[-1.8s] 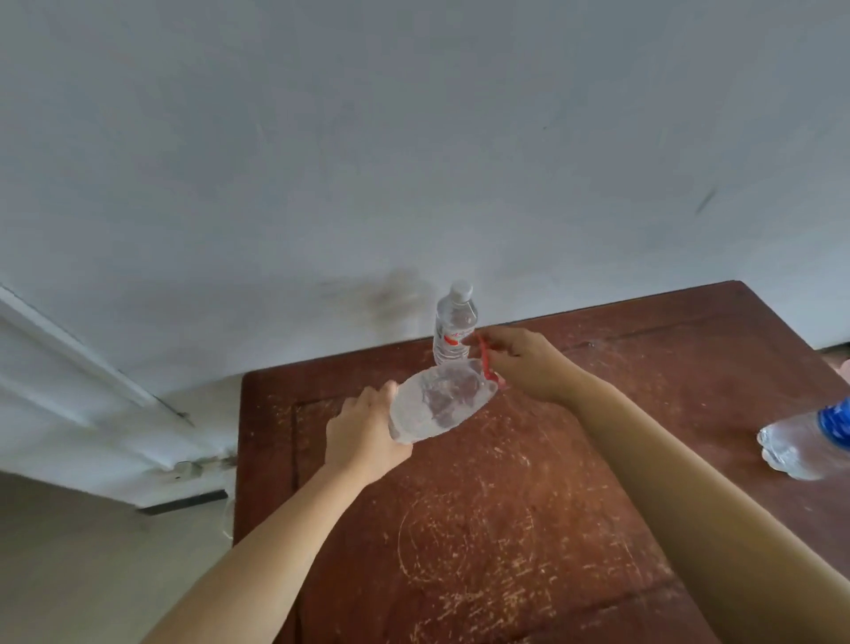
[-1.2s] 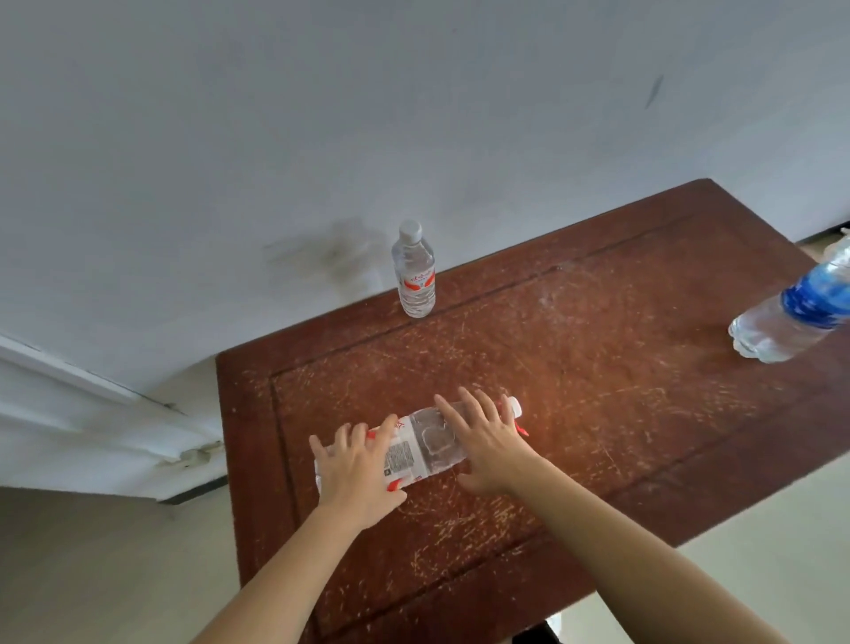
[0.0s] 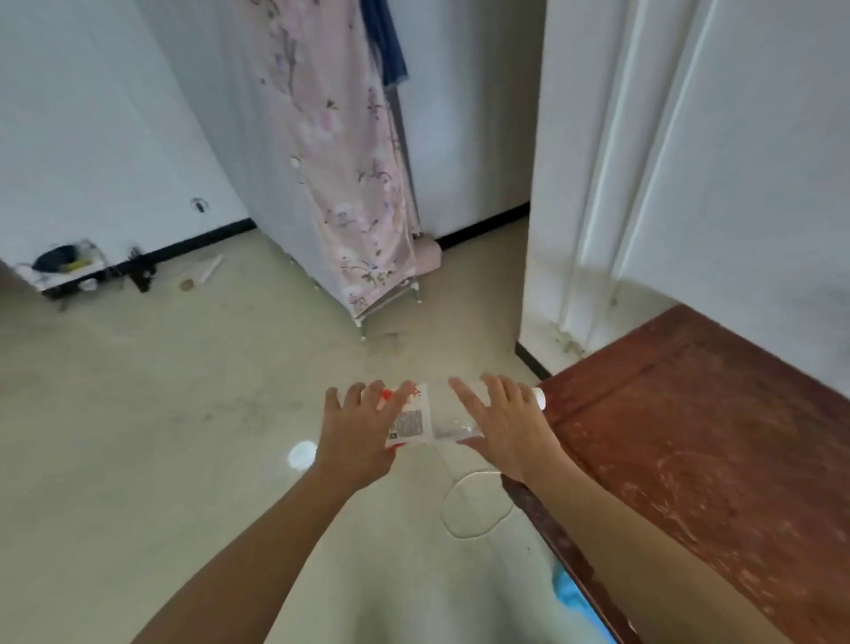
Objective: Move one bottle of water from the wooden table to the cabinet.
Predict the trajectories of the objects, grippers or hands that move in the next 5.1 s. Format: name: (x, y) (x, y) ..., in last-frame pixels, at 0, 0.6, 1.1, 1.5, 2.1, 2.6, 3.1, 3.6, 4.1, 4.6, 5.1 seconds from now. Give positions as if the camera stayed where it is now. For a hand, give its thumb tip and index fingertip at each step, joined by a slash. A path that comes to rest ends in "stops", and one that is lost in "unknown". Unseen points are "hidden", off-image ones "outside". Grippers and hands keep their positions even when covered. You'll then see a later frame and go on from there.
large water bottle with white cap and red handle: (430, 413) outside outside outside outside outside outside outside outside outside outside
left hand: (391, 464)/(400, 393) outside outside unknown
right hand: (460, 448)/(461, 382) outside outside outside outside outside outside outside outside outside outside

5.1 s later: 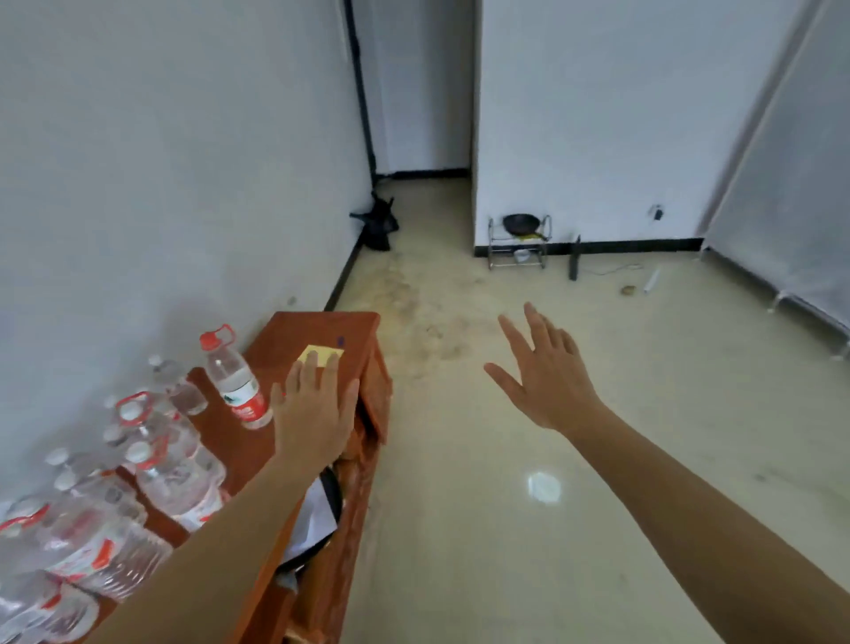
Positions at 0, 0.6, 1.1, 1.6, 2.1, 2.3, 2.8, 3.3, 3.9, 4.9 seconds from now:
left hand: (353, 384)/(333, 369) outside unknown

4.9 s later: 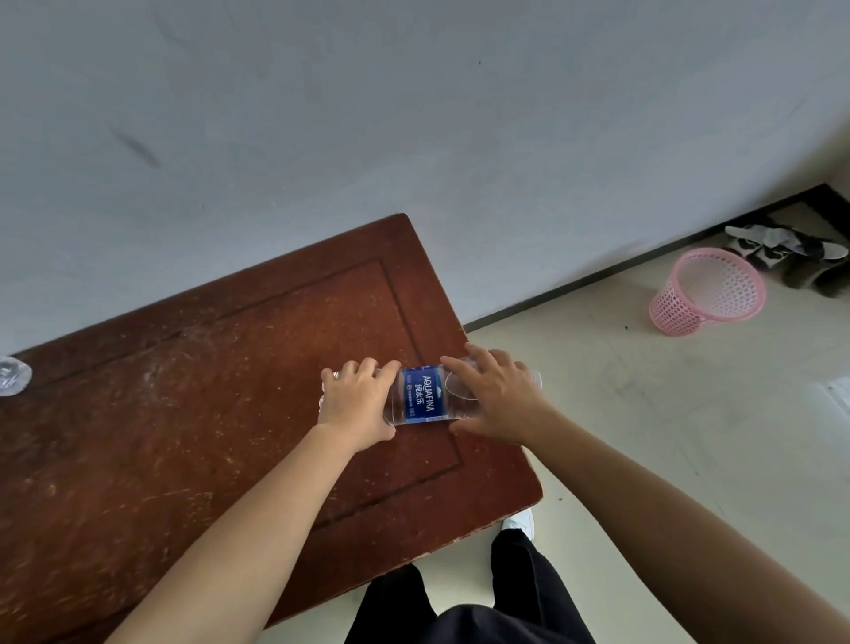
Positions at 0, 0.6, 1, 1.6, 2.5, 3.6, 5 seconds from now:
large Aquafina bottle with blue label: (432, 393) (366, 413) outside hidden hidden hidden hidden
left hand: (397, 426)/(394, 358) (342, 461)/(311, 402) outside unknown
right hand: (447, 420)/(445, 354) (396, 433)/(360, 374) (127, 613)/outside unknown

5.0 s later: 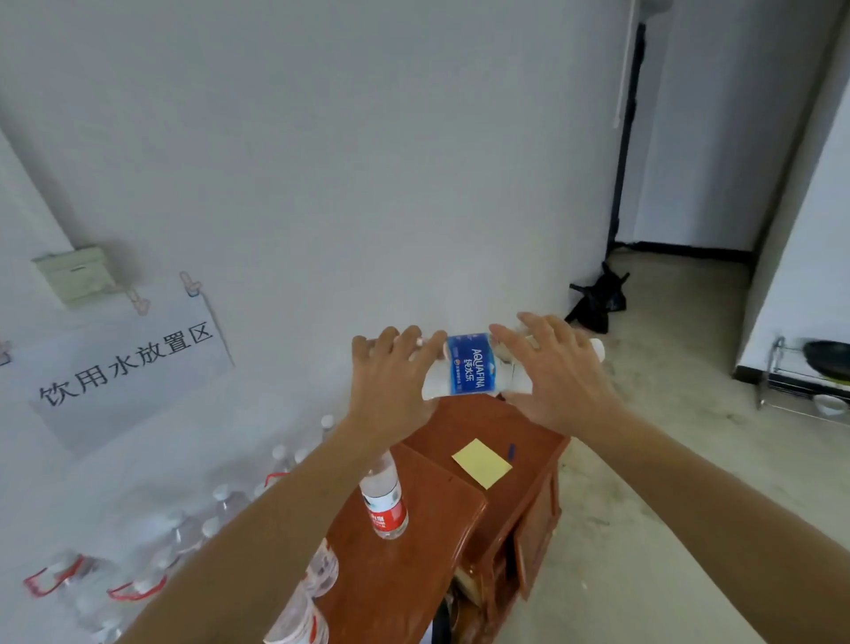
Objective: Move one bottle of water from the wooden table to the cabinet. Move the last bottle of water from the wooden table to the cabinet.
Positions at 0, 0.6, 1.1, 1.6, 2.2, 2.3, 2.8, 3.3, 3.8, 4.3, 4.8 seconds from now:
large Aquafina bottle with blue label: (478, 364) (393, 325) (388, 377) (384, 413) (381, 405) (389, 400) (389, 400) hidden hidden hidden hidden
left hand: (443, 393)/(431, 336) (381, 368)/(363, 328) (382, 433)/(360, 422) (356, 440)/(339, 434) (353, 444)/(334, 435) (356, 445)/(335, 432) (322, 520)/(285, 524) unknown
right hand: (501, 396)/(499, 326) (425, 345)/(406, 305) (407, 380)/(394, 369) (396, 415)/(392, 409) (374, 413)/(372, 397) (378, 413)/(372, 391) (327, 449)/(301, 415) unknown

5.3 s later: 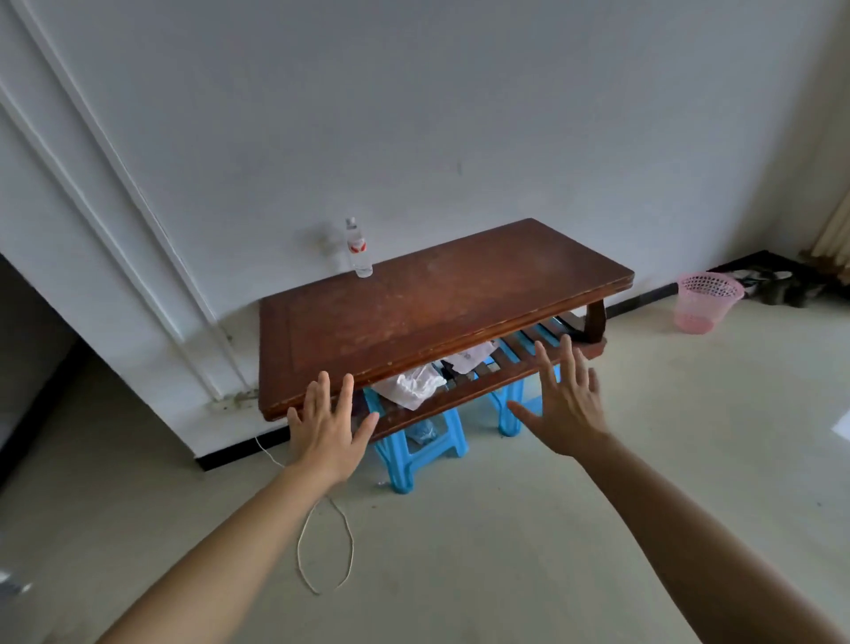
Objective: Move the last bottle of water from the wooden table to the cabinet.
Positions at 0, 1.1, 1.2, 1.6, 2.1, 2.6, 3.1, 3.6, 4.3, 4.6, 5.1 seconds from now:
small water bottle with white cap: (359, 248) (359, 248) (359, 248) (353, 245) (383, 262) (454, 296) (666, 382) outside hidden hidden hidden
left hand: (373, 407)/(344, 373) (358, 294)/(343, 288) (360, 301)/(348, 297) (360, 305)/(348, 301) (359, 305)/(348, 301) (388, 290)/(382, 291) (571, 312)/(577, 299) outside unknown
right hand: (506, 396)/(542, 339) (359, 243)/(373, 213) (351, 241)/(371, 213) (351, 252)/(355, 227) (375, 270)/(382, 239) (453, 300)/(448, 265) (661, 393)/(656, 325) unknown

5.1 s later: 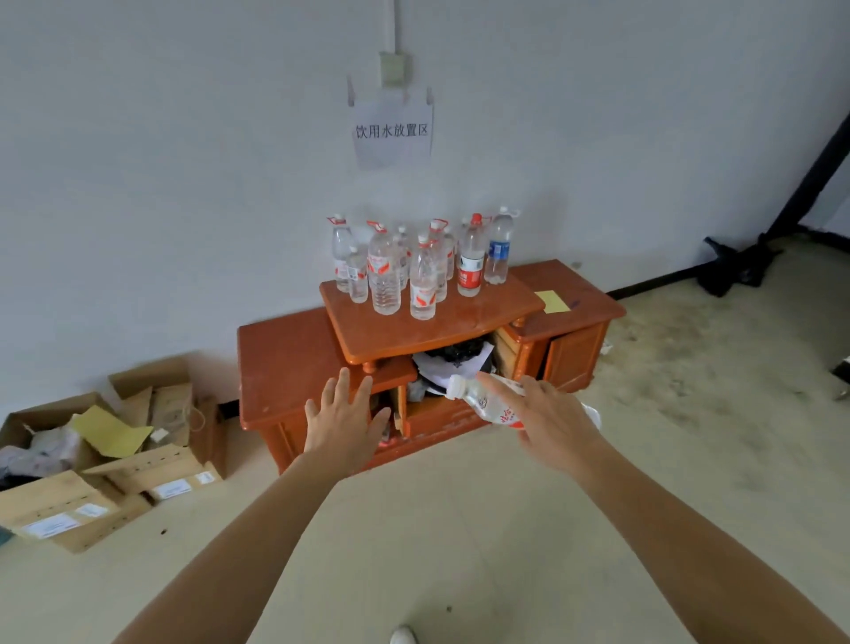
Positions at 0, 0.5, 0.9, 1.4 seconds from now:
small water bottle with white cap: (518, 405) (503, 288) (481, 255) (456, 278)
left hand: (386, 407)/(367, 376) (418, 295)/(407, 279) (426, 285)/(414, 278) (415, 323)/(408, 320)
right hand: (518, 426)/(485, 369) (506, 303)/(488, 258) (479, 269)/(483, 237) (446, 283)/(459, 269)

